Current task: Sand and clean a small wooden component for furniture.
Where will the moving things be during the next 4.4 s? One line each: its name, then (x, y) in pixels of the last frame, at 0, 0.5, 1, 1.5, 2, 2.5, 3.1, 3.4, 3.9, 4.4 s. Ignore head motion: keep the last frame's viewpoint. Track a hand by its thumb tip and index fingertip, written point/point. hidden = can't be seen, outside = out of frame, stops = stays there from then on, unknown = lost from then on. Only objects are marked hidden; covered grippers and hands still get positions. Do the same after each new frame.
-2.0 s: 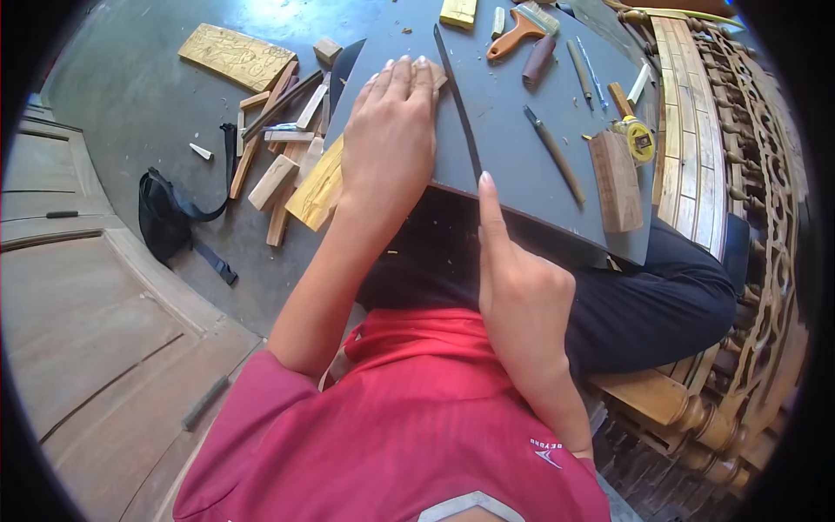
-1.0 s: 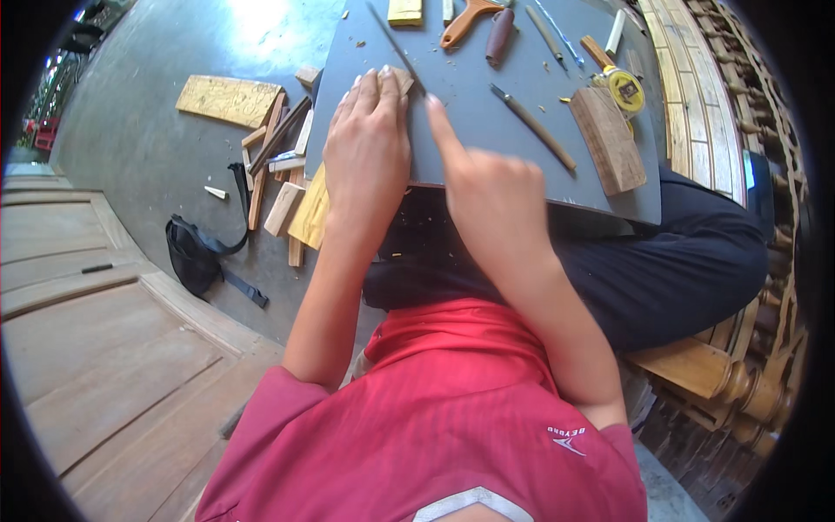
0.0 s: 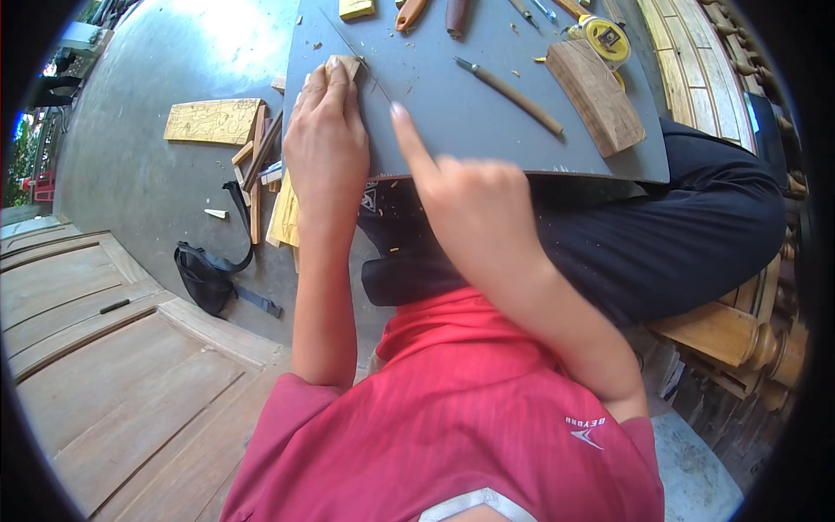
long flat metal file: (357, 59) (381, 80) (368, 59) (352, 43) (367, 49) (363, 41) (351, 29) (369, 38) (353, 26) (359, 39)
flat yellowish wooden workpiece: (287, 209) (294, 206) (288, 204) (295, 210) (310, 210) (304, 208) (298, 205) (306, 206) (303, 213) (287, 198)
left hand: (353, 88)/(340, 64) (363, 84)/(350, 60) (355, 90)/(341, 65) (363, 85)/(348, 58) (367, 84)/(354, 60) (367, 87)/(356, 61) (364, 96)/(354, 65) (372, 93)/(361, 62) (370, 97)/(359, 65) (355, 89)/(348, 62)
right hand: (443, 175)/(405, 112) (454, 189)/(425, 122) (443, 177)/(406, 117) (439, 150)/(414, 91) (444, 143)/(400, 85) (444, 136)/(411, 77) (422, 133)/(397, 73) (440, 144)/(415, 85) (425, 128)/(399, 66) (438, 149)/(399, 84)

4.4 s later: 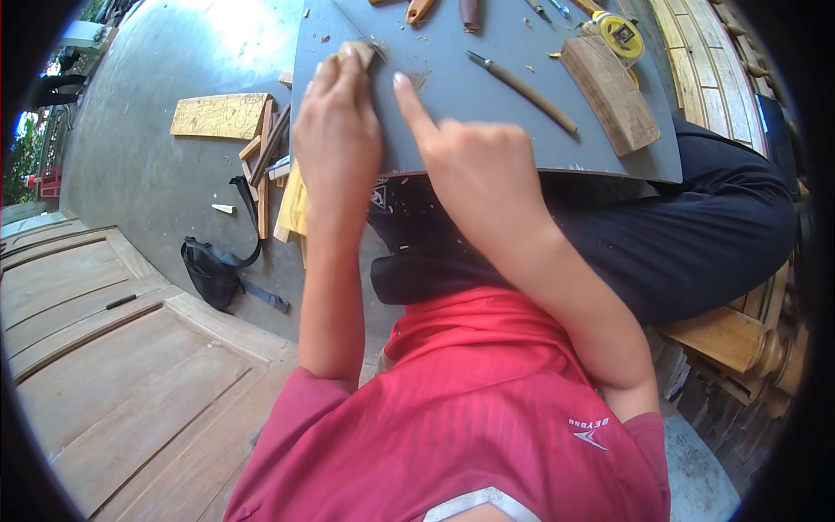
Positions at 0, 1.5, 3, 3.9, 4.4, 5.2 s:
long flat metal file: (365, 35) (399, 44) (398, 59) (394, 71) (399, 70) (403, 75)
flat yellowish wooden workpiece: (295, 196) (297, 210) (309, 206) stops
left hand: (362, 86)/(354, 59) (366, 91)/(358, 66) (371, 97)/(359, 70) (373, 107)/(360, 70) unknown
right hand: (447, 146)/(407, 81) (448, 121)/(428, 64) (472, 174)/(464, 105) (467, 181)/(461, 116) stops

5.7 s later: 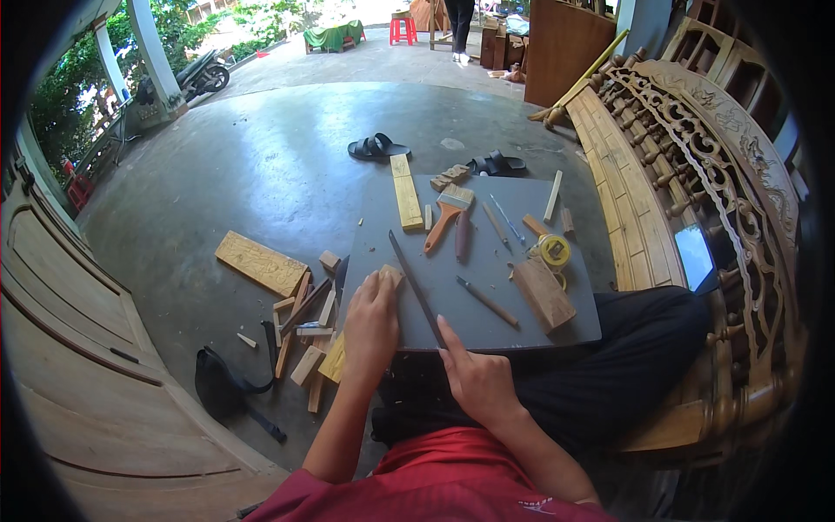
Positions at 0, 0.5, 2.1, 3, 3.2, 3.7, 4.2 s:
long flat metal file: (416, 287) (469, 256) (451, 224) stops
flat yellowish wooden workpiece: (336, 356) (336, 356) (445, 310) (541, 272) (535, 266) (539, 273) (542, 280)
orange-handled paintbrush: (449, 211) (449, 211) (449, 211) (447, 208) (442, 203) (470, 197) (504, 203)
right hand: (445, 355)/(444, 316) (491, 321)/(498, 280) (451, 361)/(454, 327) (559, 304)/(574, 279) (554, 288)/(570, 258) (460, 209)/(473, 178) (489, 186)/(505, 200)

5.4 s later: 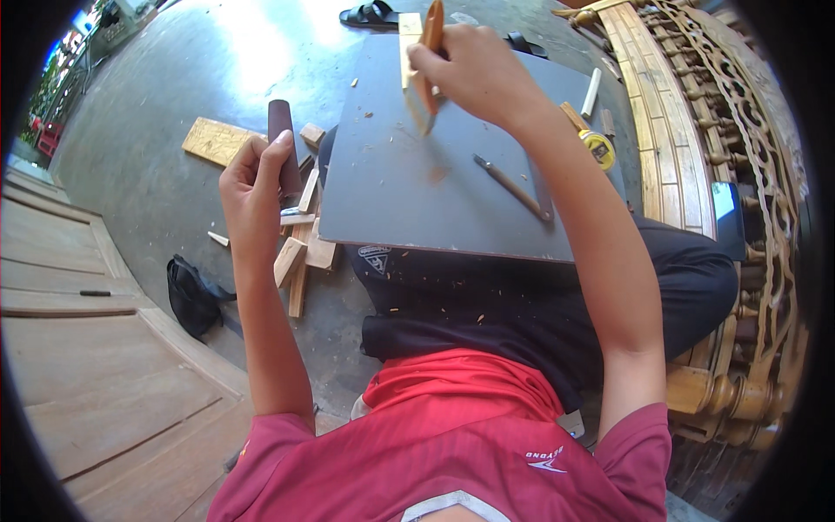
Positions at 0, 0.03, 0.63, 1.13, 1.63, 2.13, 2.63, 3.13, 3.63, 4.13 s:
orange-handled paintbrush: (427, 72) (433, 73) (365, 65) (352, 101) (357, 102) (346, 86) (351, 60) (355, 44) (567, 102) (523, 109)
maroon sandpaper roll: (283, 144) (281, 144) (280, 152) (280, 150) (292, 153) (266, 158) (358, 167) (384, 166) (393, 146) (393, 146)
wooden-handled carving knife: (513, 188) (513, 188) (513, 188) (513, 188) (513, 188) (513, 188) (513, 188) (513, 188) (513, 188) (485, 217)
left hand: (288, 132)/(281, 168) (286, 133)/(278, 170) (282, 142)/(281, 181) (283, 141)/(280, 179) (294, 143)/(289, 184) (268, 151)/(273, 181) (367, 160)/(350, 198) (399, 165)/(377, 196) (453, 165)/(436, 155) (492, 225)/(499, 207)
right hand: (419, 54)/(440, 73) (423, 52)/(444, 70) (355, 37)/(388, 53) (342, 94)/(356, 115) (343, 98)/(350, 108) (320, 80)/(345, 98) (344, 39)/(361, 48) (364, 19)/(358, 44) (580, 87)/(570, 89) (517, 110)/(511, 103)

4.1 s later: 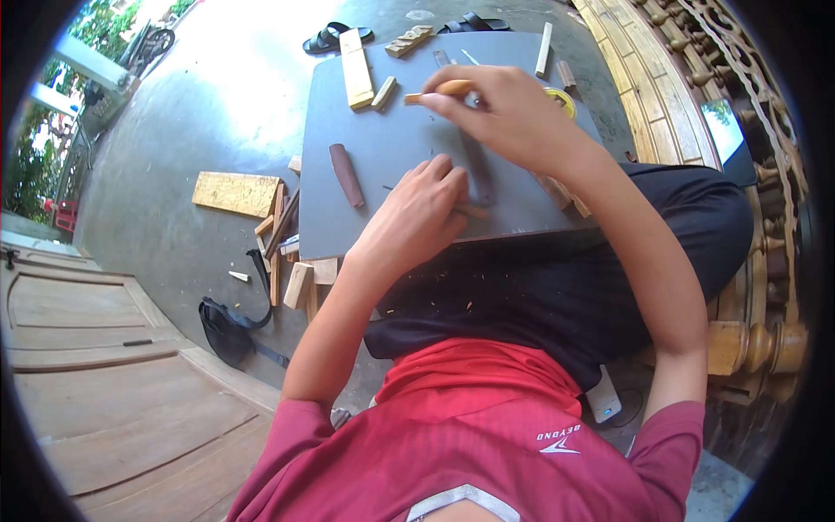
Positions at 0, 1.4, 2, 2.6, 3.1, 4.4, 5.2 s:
orange-handled paintbrush: (444, 91) (529, 133) (466, 174) (473, 147) (466, 154) (489, 152) (537, 190)
wooden-handled carving knife: (450, 205) (431, 179) (390, 175) (403, 165) (395, 174) (404, 194) (389, 181)
left hand: (459, 212)/(461, 192) (457, 174)/(434, 181) (423, 161)/(400, 171) (440, 147)/(418, 134) (427, 158)/(409, 141) (444, 189)/(428, 157) (421, 176)/(403, 154)
right hand: (433, 95)/(435, 89) (529, 131)/(532, 124) (474, 200)/(467, 172) (485, 174)/(475, 149) (471, 176)/(467, 151) (496, 169)/(489, 142) (542, 201)/(540, 180)

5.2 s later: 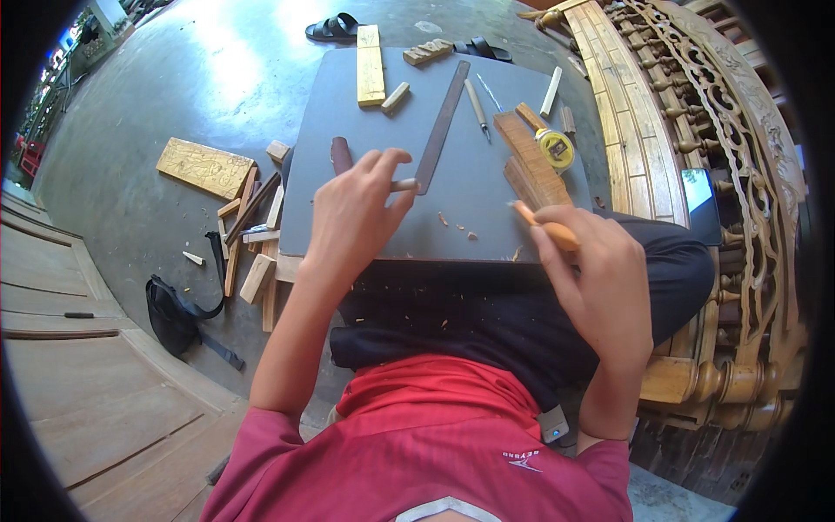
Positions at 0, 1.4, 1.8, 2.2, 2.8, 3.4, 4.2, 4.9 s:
orange-handled paintbrush: (541, 226) (410, 181) (435, 195) (454, 232) (400, 253) (424, 253) (460, 261) (490, 256)
maroon sandpaper roll: (342, 157) (225, 164) (239, 158) (258, 164) (298, 161) (306, 161) (426, 162) (426, 162)
wooden-handled carving knife: (389, 188) (229, 202) (244, 206) (267, 206) (297, 206) (309, 203) (337, 211) (339, 264)
left hand: (418, 189)/(403, 164) (257, 173)/(240, 203) (275, 177)/(255, 204) (300, 181)/(279, 208) (337, 187)/(309, 206) (345, 186)/(319, 204) (373, 197)/(353, 201) (357, 244)/(387, 154)
right hand: (544, 236)/(545, 216) (388, 187)/(409, 194) (408, 202)/(429, 205) (446, 228)/(461, 227) (405, 254)/(420, 241) (425, 268)/(430, 253) (484, 247)/(481, 243) (548, 252)/(535, 244)

